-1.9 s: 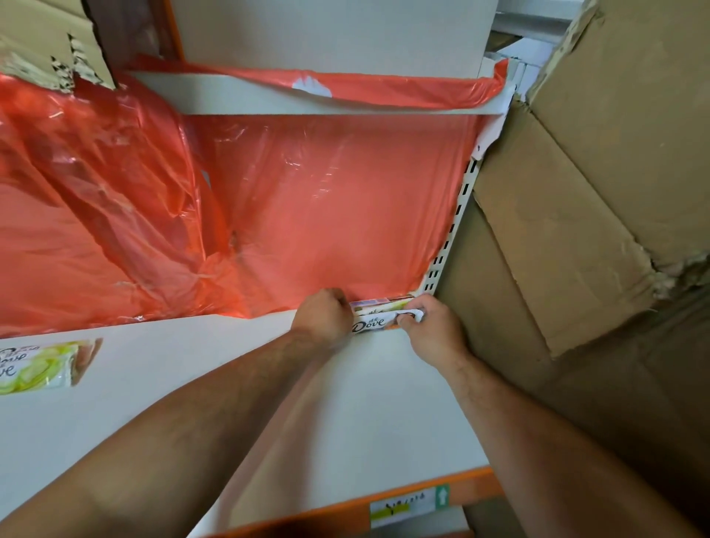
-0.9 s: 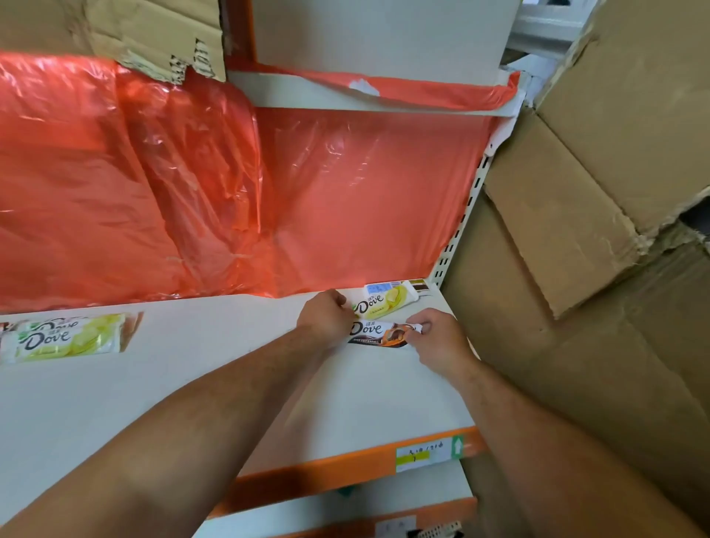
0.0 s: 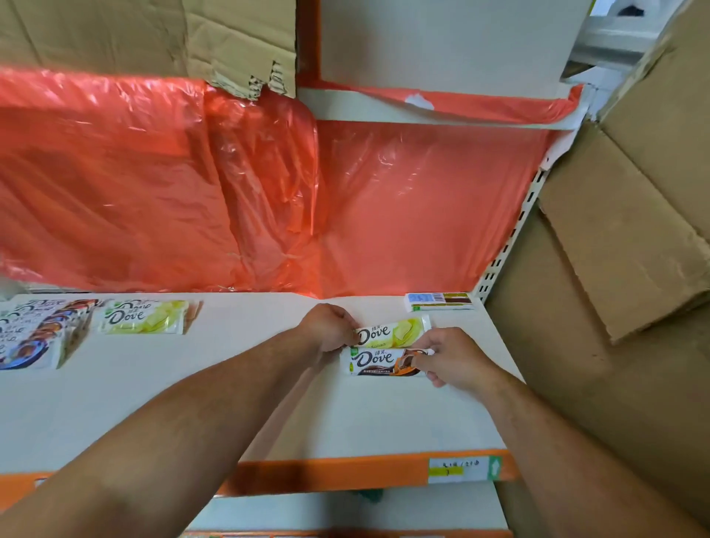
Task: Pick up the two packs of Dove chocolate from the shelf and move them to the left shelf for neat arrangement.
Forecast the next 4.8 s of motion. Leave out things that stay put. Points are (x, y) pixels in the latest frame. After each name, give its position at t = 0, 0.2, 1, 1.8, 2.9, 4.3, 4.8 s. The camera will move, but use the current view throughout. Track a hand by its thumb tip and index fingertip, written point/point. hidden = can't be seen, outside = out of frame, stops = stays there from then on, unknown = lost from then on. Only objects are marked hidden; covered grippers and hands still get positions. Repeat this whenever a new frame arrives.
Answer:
white and brown-orange Dove chocolate pack: (387, 362) (339, 360) (159, 368) (140, 348) (101, 357) outside (0, 366)
white and lime-green Dove chocolate pack: (389, 333) (338, 332) (148, 340) (141, 321) stops
left hand: (356, 347)/(355, 338) (299, 341)/(299, 336) (93, 345)/(95, 339) (84, 313)/(99, 312) (48, 300)/(65, 292) outside outside/(24, 313)
right hand: (414, 362)/(414, 357) (371, 361)/(370, 358) (193, 367)/(191, 359) (173, 346)/(166, 342) (132, 352)/(128, 348) (24, 356)/(32, 350) (41, 366)/(87, 340)

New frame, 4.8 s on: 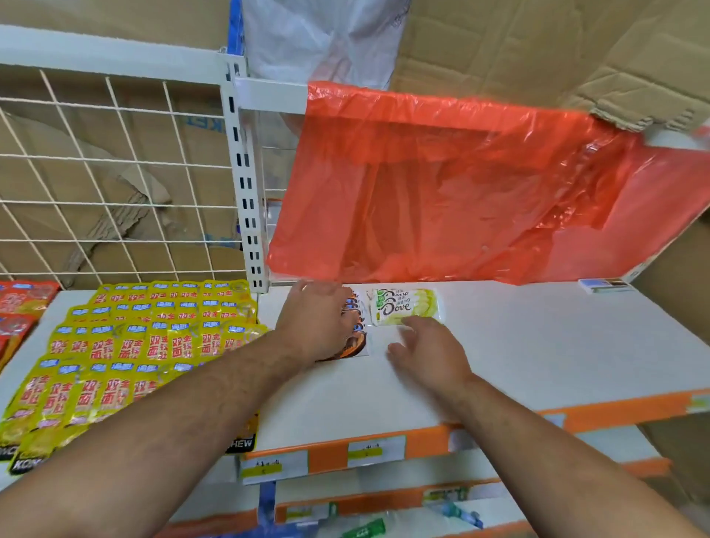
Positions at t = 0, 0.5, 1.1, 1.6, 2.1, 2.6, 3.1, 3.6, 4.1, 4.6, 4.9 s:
white and brown-blue Dove chocolate pack: (603, 285) (603, 285) (603, 285) (603, 285) (603, 285) (598, 293) (606, 303) (574, 313) (496, 345) (437, 361) (393, 369)
left hand: (352, 312)/(347, 301) (494, 344)/(485, 311) (616, 351)/(598, 322) (618, 311)/(605, 290) (611, 291)/(595, 275) (602, 295)/(584, 276) (590, 314)/(564, 292) (557, 324)/(529, 298) (465, 355)/(445, 314) (427, 360)/(385, 331) (370, 356)/(337, 327)
right hand: (392, 343)/(402, 322) (524, 381)/(534, 345) (659, 380)/(658, 351) (652, 330)/(655, 311) (628, 299)/(622, 282) (622, 304)/(605, 289) (617, 300)/(628, 304) (589, 306)/(593, 313) (516, 339)/(520, 345) (452, 348)/(461, 356) (411, 354)/(423, 362)

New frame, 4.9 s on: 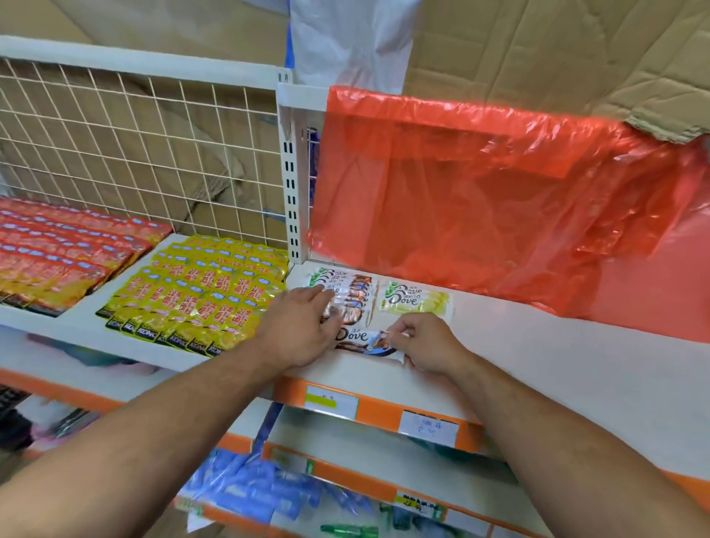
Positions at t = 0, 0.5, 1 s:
white and brown-blue Dove chocolate pack: (367, 342) (324, 326) (325, 319)
left hand: (339, 316)/(330, 293) (279, 292)/(294, 274) (277, 294)/(294, 276)
right hand: (389, 334)/(393, 341) (342, 328)/(348, 329) (350, 316)/(353, 315)

